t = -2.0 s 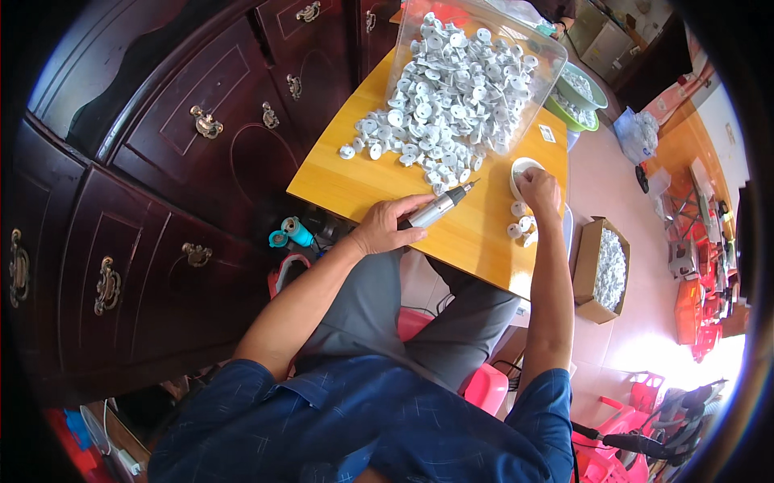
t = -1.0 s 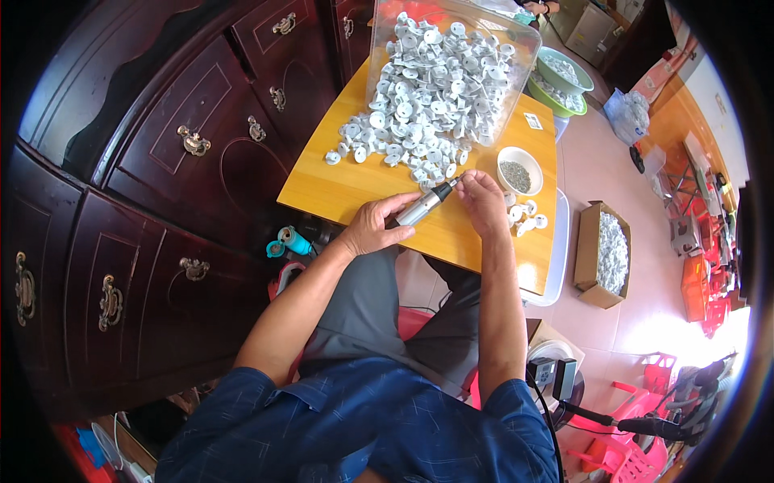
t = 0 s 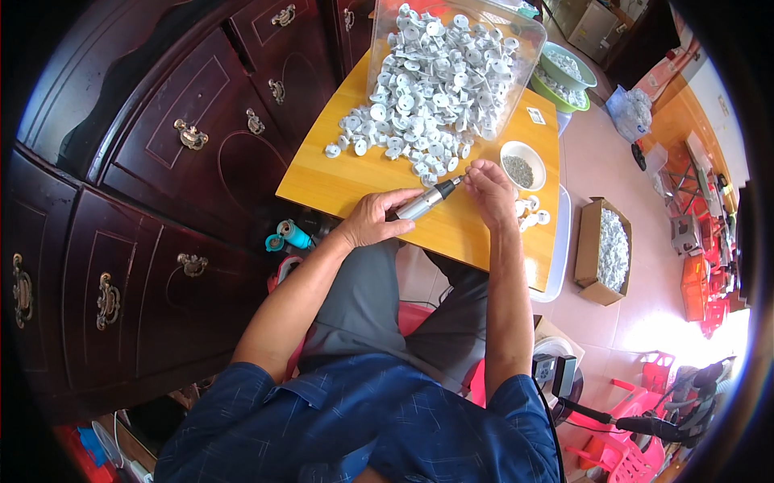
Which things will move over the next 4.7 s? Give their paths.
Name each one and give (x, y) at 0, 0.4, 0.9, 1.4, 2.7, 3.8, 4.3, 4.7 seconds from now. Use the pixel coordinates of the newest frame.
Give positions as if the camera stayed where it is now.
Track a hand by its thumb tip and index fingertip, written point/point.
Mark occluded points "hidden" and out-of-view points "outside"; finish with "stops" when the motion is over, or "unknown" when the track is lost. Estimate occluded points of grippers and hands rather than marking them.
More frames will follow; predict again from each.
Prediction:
silver electric screwdriver: (423, 202) (422, 194) (422, 194) (427, 200) (427, 200) (425, 214) (426, 221) (427, 226)
white round plastic part: (452, 163) (457, 167) (463, 171) (476, 175) (474, 177) stops
left hand: (410, 225)/(421, 193) (410, 219)/(419, 184) (411, 218)/(417, 184) (412, 225)/(422, 192) (417, 221)/(424, 193) (415, 229)/(425, 206) (415, 241)/(425, 214) (415, 246)/(425, 217)
right hand: (474, 170)/(474, 164) (460, 166)/(464, 160) (457, 172)/(465, 163) (467, 177)/(472, 165) (467, 179)/(471, 168) (478, 181)/(484, 176) (479, 180)/(476, 178) (478, 183)/(478, 179)

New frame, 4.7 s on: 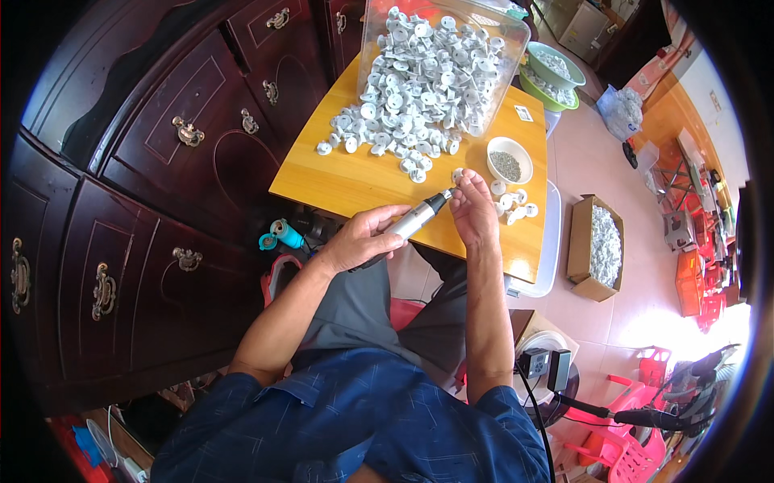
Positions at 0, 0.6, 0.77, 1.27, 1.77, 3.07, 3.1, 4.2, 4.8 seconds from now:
silver electric screwdriver: (415, 219) (416, 223) (413, 225) (412, 224) (412, 227) (411, 229) (411, 229) (410, 226) (395, 221)
left hand: (403, 237)/(413, 211) (408, 239)/(415, 214) (405, 242)/(411, 216) (403, 246)/(409, 218) (402, 248)/(407, 219) (401, 253)/(406, 220) (401, 254)/(407, 220) (401, 253)/(405, 213) (388, 245)/(388, 209)
right hand: (465, 178)/(466, 173) (459, 180)/(458, 177) (458, 182)/(457, 179) (451, 184)/(449, 182) (459, 186)/(456, 182) (465, 188)/(465, 187) (466, 188)/(466, 187) (463, 188)/(464, 180) (481, 182)/(481, 178)

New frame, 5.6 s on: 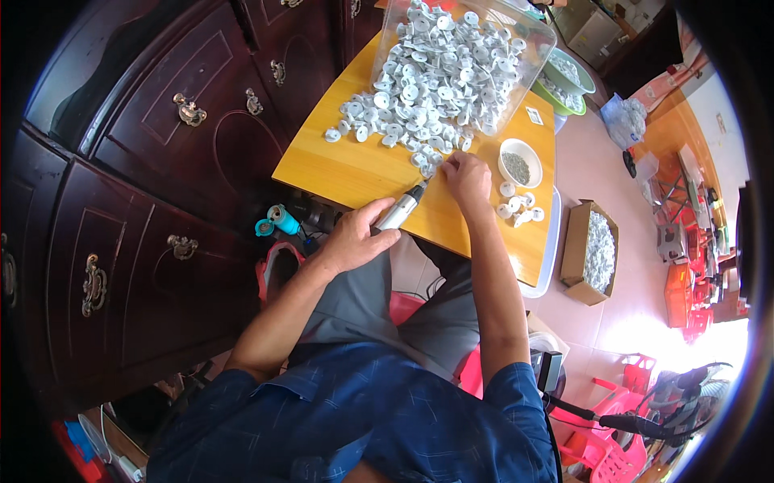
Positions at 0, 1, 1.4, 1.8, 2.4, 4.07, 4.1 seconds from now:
silver electric screwdriver: (400, 210) (400, 212) (400, 213) (409, 217) (416, 224) (411, 220) (411, 220)
white round plastic part: (451, 164) (472, 170) stops
left hand: (394, 232)/(392, 199) (393, 240)/(391, 205) (392, 240)/(391, 205) (401, 246)/(400, 209) (405, 254)/(407, 215) (403, 248)/(404, 209) (404, 247)/(404, 208)
right hand: (447, 166)/(450, 165) (511, 164)/(514, 162) (508, 161)/(510, 162) (510, 154)/(509, 151) (464, 191)/(463, 190) (472, 173)/(480, 163) (470, 174)/(477, 165)

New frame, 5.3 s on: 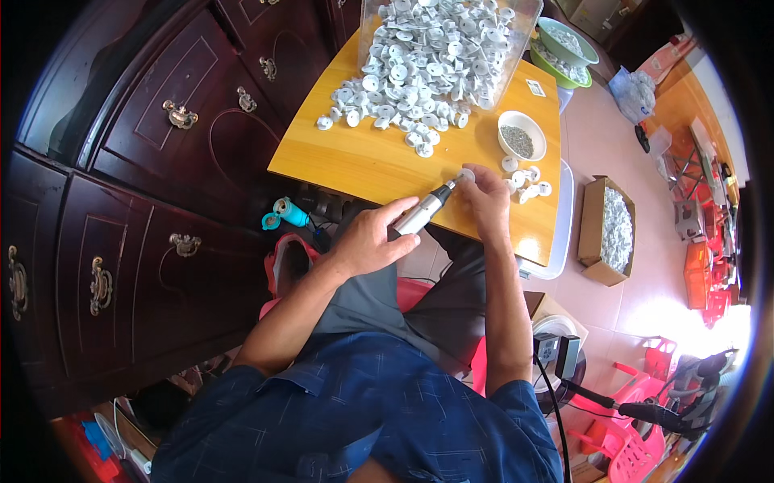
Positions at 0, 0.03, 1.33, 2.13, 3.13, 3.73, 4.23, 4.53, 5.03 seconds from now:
silver electric screwdriver: (421, 214) (421, 214) (418, 210) (417, 187) (424, 215) (425, 219) (418, 221) (408, 215) (371, 190)
white round plastic part: (466, 178) (465, 178) (468, 177) (502, 182) hidden hidden hidden hidden hidden
left hand: (412, 240)/(414, 201) (412, 240)/(414, 201) (416, 228)/(420, 201) (417, 213)/(408, 174) (411, 248)/(417, 202) (411, 251)/(420, 203) (405, 252)/(412, 207) (398, 248)/(401, 200) (370, 223)/(360, 179)
right hand: (464, 178)/(464, 168) (464, 178)/(464, 167) (467, 179)/(469, 171) (467, 181)/(467, 171) (478, 171)/(477, 165) (479, 172)/(476, 166) (473, 178)/(472, 170) (459, 166)/(455, 158) (423, 159)/(432, 144)

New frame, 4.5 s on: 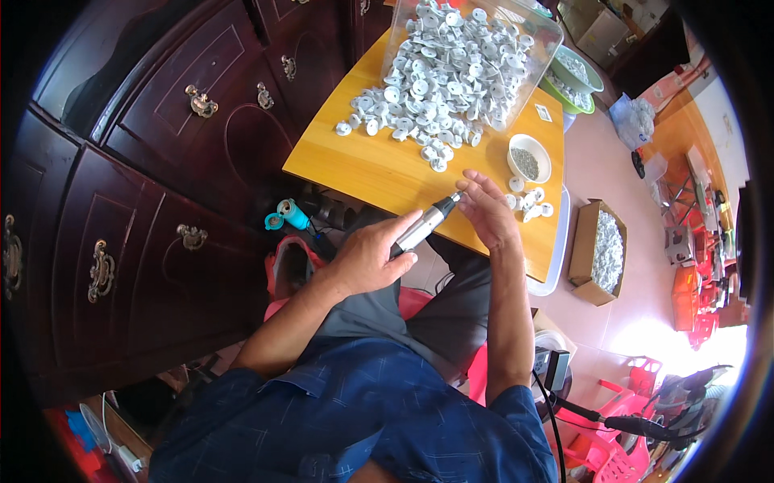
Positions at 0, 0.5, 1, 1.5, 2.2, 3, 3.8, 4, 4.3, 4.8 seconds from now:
silver electric screwdriver: (423, 226) (390, 199) (416, 219) (428, 222) (435, 230) (435, 229) (430, 228) (428, 227) (419, 226) (416, 226)
white round plastic part: (439, 164) (442, 164) (474, 187) (484, 199) (478, 198) (476, 200) (496, 201) stops
left hand: (411, 256)/(417, 212) (386, 231)/(380, 188) (409, 249)/(408, 207) (419, 251)/(419, 208) (431, 255)/(429, 215) (428, 250)/(428, 218) (424, 253)/(423, 217) (421, 251)/(420, 214) (410, 251)/(411, 213) (407, 253)/(410, 215)
right hand: (472, 183)/(468, 175) (436, 173)/(445, 160) (471, 184)/(472, 171) (479, 194)/(478, 184) (472, 197)/(472, 185) (470, 199)/(470, 188) (503, 203)/(504, 191) (535, 181)/(535, 173) (523, 155)/(524, 153) (522, 157)/(522, 155)

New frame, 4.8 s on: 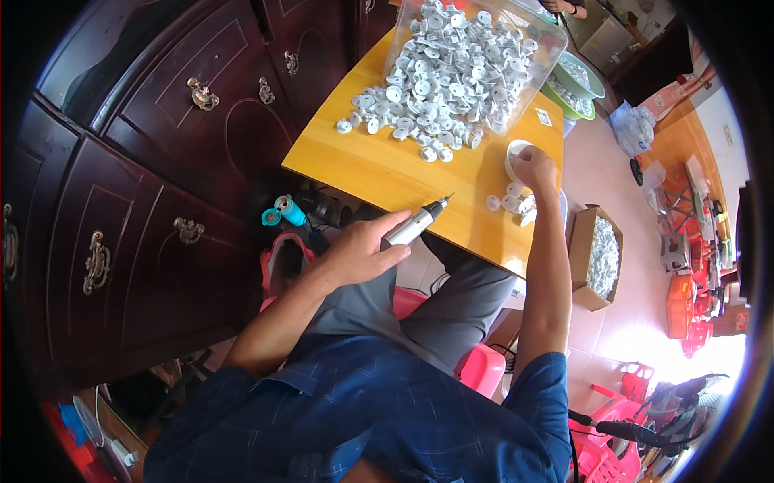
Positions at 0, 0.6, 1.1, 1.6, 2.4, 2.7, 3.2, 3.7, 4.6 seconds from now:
silver electric screwdriver: (412, 226) (417, 227) (416, 222) (414, 221) (401, 208) (394, 203) (411, 215) (416, 221) (416, 221)
white round plastic part: (445, 155) (445, 155) (445, 155) (445, 155) (445, 155) (442, 153) (465, 185) (460, 188) (457, 190)
left hand: (403, 252)/(406, 215) (406, 254)/(410, 217) (405, 250)/(408, 211) (404, 249)/(405, 209) (396, 235)/(393, 197) (388, 229)/(383, 192) (405, 242)/(403, 204) (413, 245)/(411, 208) (411, 244)/(409, 210)
right hand: (520, 159)/(520, 157) (522, 153)/(520, 150) (470, 173)/(469, 170) (460, 183)/(459, 179) (451, 166)/(453, 154) (436, 161)/(446, 144) (463, 185)/(461, 178) (456, 188)/(457, 180) (451, 192)/(454, 184)

